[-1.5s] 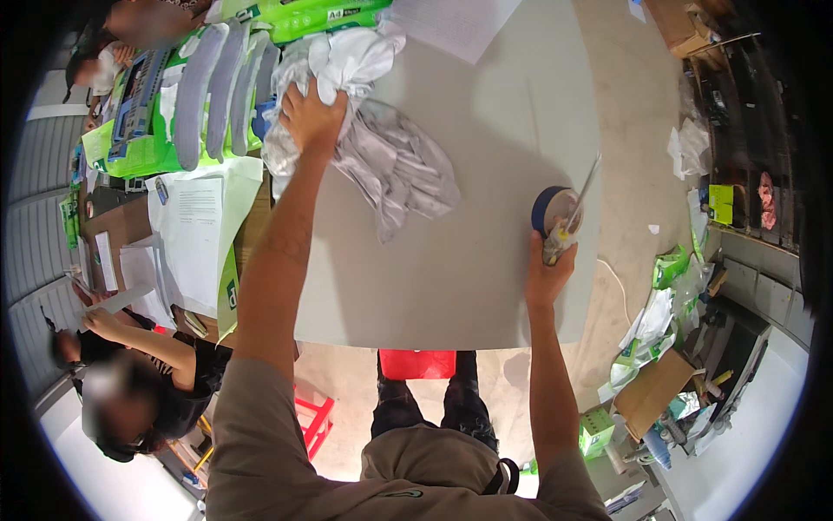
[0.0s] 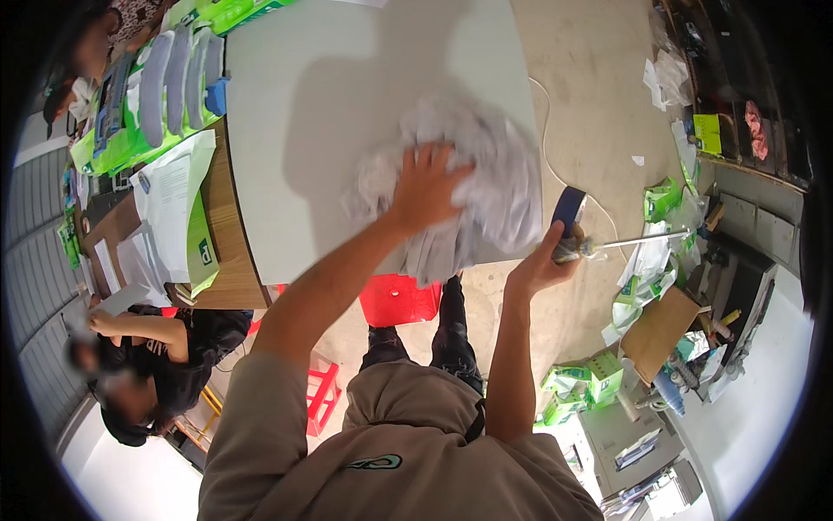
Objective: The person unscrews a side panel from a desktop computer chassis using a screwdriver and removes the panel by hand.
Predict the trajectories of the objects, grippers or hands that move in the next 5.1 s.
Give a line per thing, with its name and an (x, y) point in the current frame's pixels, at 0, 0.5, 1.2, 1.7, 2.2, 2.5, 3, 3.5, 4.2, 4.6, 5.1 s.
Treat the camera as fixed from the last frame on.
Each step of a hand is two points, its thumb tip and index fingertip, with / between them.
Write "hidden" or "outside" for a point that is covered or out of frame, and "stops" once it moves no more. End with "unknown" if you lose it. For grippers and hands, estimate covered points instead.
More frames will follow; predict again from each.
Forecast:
white-grey cloth: (456, 189) (463, 106) (290, 212) (470, 147) (284, 209) (323, 187) (424, 91) (276, 103) (509, 157) (411, 298) (314, 427)
long screwdriver: (599, 246) (612, 281) (257, 201) (567, 165) (245, 193) (327, 183) (484, 94) (254, 67) (607, 171) (470, 91) (379, 336)
blue tape roll: (569, 212) (578, 251) (275, 182) (504, 131) (256, 172) (321, 146) (426, 53) (249, 53) (594, 177) (468, 125) (351, 288)
left hand: (461, 195)/(466, 157) (491, 106)/(479, 69) (287, 219)/(261, 205) (511, 162)/(510, 137) (276, 213)/(249, 205) (325, 195)/(304, 181) (443, 97)/(433, 73) (265, 96)/(243, 86) (543, 173)/(543, 145) (424, 320)/(413, 294) (305, 434)/(303, 432)
right hand: (561, 225)/(572, 223) (578, 259)/(585, 257) (279, 231)/(290, 202) (522, 164)/(544, 166) (272, 216)/(277, 193) (329, 201)/(352, 175) (454, 101)/(485, 96) (260, 94)/(270, 75) (560, 164)/(570, 164) (487, 124)/(499, 104) (387, 353)/(384, 333)

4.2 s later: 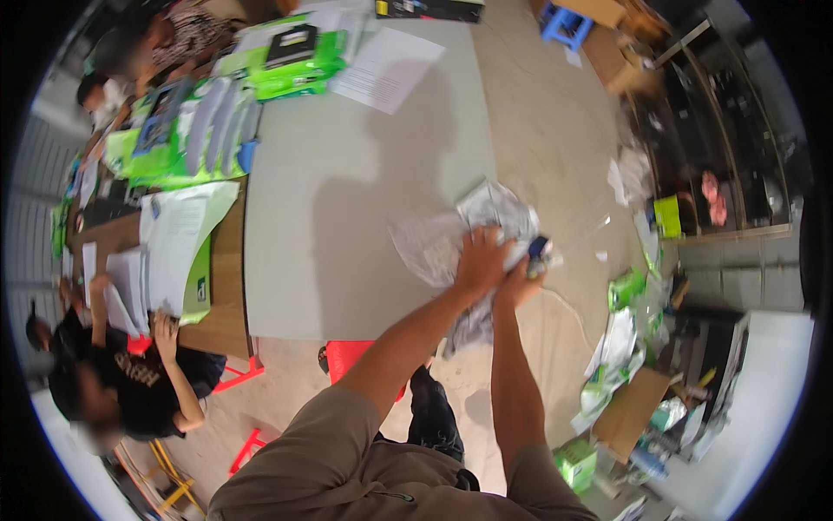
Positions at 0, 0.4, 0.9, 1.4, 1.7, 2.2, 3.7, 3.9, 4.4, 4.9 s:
white-grey cloth: (475, 247) (395, 353) (294, 461) (218, 494) (186, 488) (140, 481) (80, 409) (79, 403) (70, 380) (78, 385)
long screwdriver: (557, 254) (447, 193) (354, 399) outside (133, 500) (117, 498) (55, 402) (55, 396) (56, 388) (59, 385)
blue tape roll: (539, 251) (444, 215) (347, 327) hidden hidden hidden hidden hidden hidden hidden
left hand: (502, 259)/(502, 236) (395, 391)/(386, 366) (263, 498)/(261, 497) outside outside (129, 508)/(125, 498) (63, 414)/(63, 407) (61, 407)/(61, 402) (62, 397)/(62, 397) (66, 396)/(65, 396)
right hand: (517, 252)/(525, 252) (458, 220)/(468, 204) (360, 418)/(358, 398) outside (147, 510)/(146, 504) (126, 504)/(120, 499) (59, 409)/(59, 407) (57, 400)/(58, 399) (53, 386)/(56, 389) (56, 383)/(58, 385)

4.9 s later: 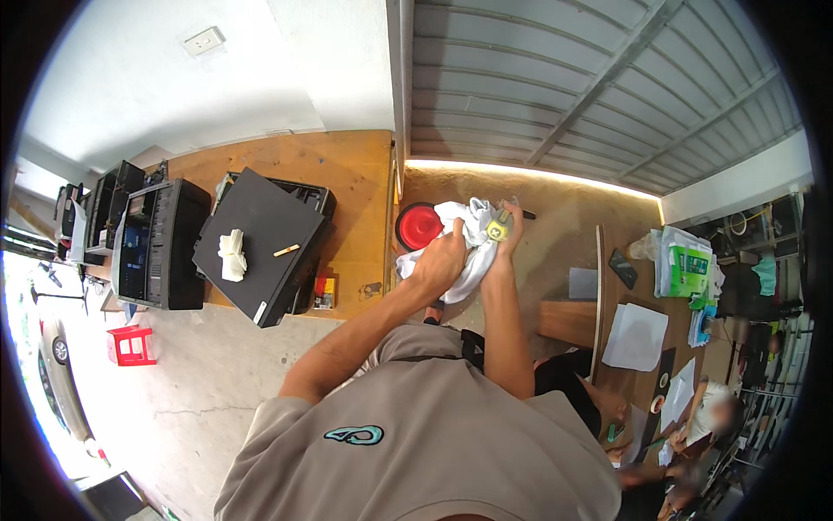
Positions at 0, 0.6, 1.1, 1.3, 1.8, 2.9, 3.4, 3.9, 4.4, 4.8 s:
white-grey cloth: (458, 244) (468, 234) (473, 227) (477, 231) (475, 226) (427, 213) (432, 237) (432, 237) hidden hidden
long screwdriver: (500, 224) (521, 209) (532, 214) (536, 205) (535, 195) (459, 182) (454, 192) (281, 294) (260, 489) outside
left hand: (461, 250)/(456, 226) (445, 274)/(474, 245) (462, 258)/(466, 252) (462, 270)/(462, 273) (446, 273)/(441, 283) (330, 275)/(363, 257) (342, 440)/(349, 430) (307, 448)/(312, 435) (382, 497)/(379, 490) (415, 515)/(410, 509)
right hand: (507, 203)/(497, 203) (534, 204)/(509, 195) (540, 210)/(520, 189) (544, 206)/(526, 186) (544, 194)/(526, 176) (462, 172)/(441, 168) (445, 187)/(447, 194) (286, 319)/(283, 314) (265, 489)/(259, 481) outside

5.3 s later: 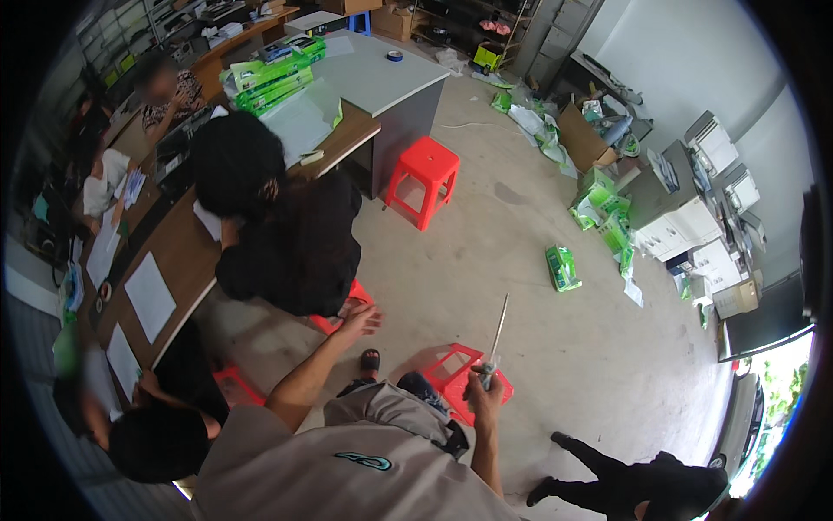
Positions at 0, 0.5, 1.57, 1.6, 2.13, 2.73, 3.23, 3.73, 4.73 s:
long screwdriver: (491, 361) (522, 221) hidden hidden (486, 28) (411, 32) (321, 9) (326, 19) (273, 45)
left hand: (373, 306)/(378, 309) (381, 273)/(383, 277) (466, 90)/(466, 93) (465, 89)/(464, 91) (438, 79)/(440, 83) (379, 44)/(380, 48) (353, 37)/(355, 43) (342, 30)/(342, 39) (348, 25)/(347, 36)
right hand: (474, 373)/(474, 369) (519, 236)/(518, 238) (537, 146)/(537, 151) (535, 142)/(535, 147) (483, 32)/(484, 33) (413, 34)/(416, 36) (328, 11)/(329, 12) (333, 17)/(333, 18) (280, 43)/(280, 46)

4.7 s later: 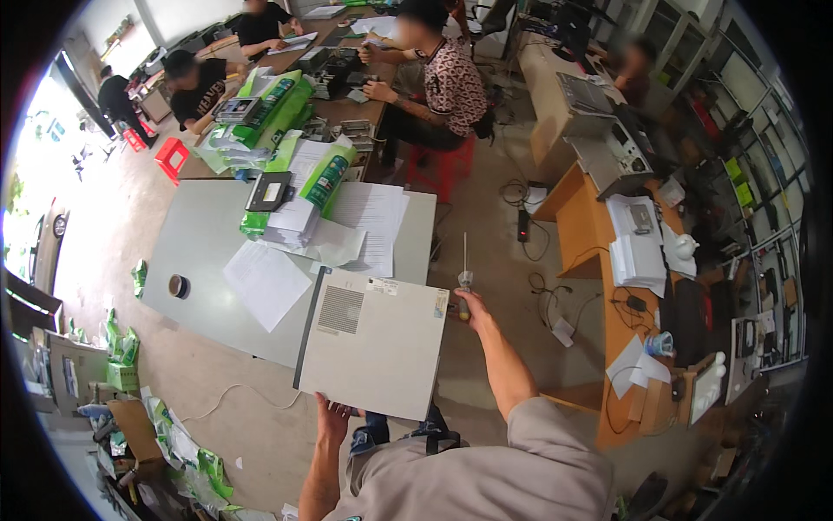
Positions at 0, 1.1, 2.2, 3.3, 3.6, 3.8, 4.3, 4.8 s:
long screwdriver: (466, 274) (438, 369) (124, 276) (146, 314) (157, 302) (161, 294) (188, 262) (190, 238)
beige desktop computer chassis: (374, 341) (314, 365) (95, 316) (137, 244) (149, 235) (154, 229) (164, 221) (164, 218)
left hand: (315, 394)/(332, 392) (242, 388)/(255, 376) (78, 338)/(86, 332) (124, 216)/(135, 221) (139, 208)/(150, 214) (143, 206)/(154, 211) (144, 209)/(152, 218) (145, 212)/(148, 216)
right hand: (459, 289)/(457, 289) (425, 383)/(417, 381) (125, 293)/(126, 291) (147, 304)/(150, 305) (156, 294)/(157, 295) (160, 284)/(163, 287) (184, 259)/(188, 262) (179, 249)/(182, 252)

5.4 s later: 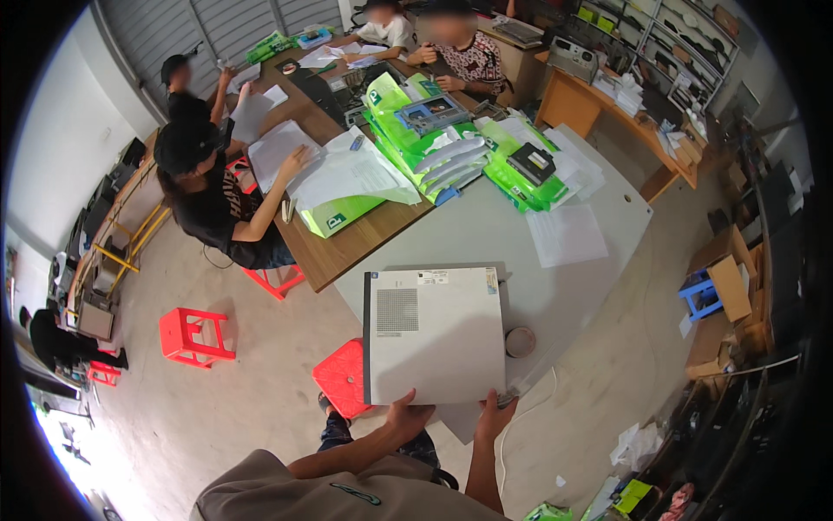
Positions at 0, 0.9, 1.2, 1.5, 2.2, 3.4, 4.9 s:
long screwdriver: (509, 395) (536, 368) (480, 412) (484, 434) (499, 404) (493, 402) (469, 395)
beige desktop computer chassis: (435, 335) (431, 312) (431, 312) (431, 312) (431, 312) (424, 314) (439, 294)
red plastic stool: (342, 378) (342, 378) (355, 360) (363, 370) (380, 370) (365, 369) (365, 369)
left hand: (429, 399)/(429, 394) (369, 349)/(368, 344) (356, 346)/(360, 347) (359, 372)/(364, 367) (366, 384)/(380, 377) (352, 266)/(375, 263) (368, 283)/(379, 265)
right hand: (493, 391)/(513, 388) (521, 363)/(532, 360) (469, 401)/(478, 403) (472, 421)/(481, 425) (490, 395)/(492, 398) (482, 394)/(483, 396) (455, 387)/(461, 388)

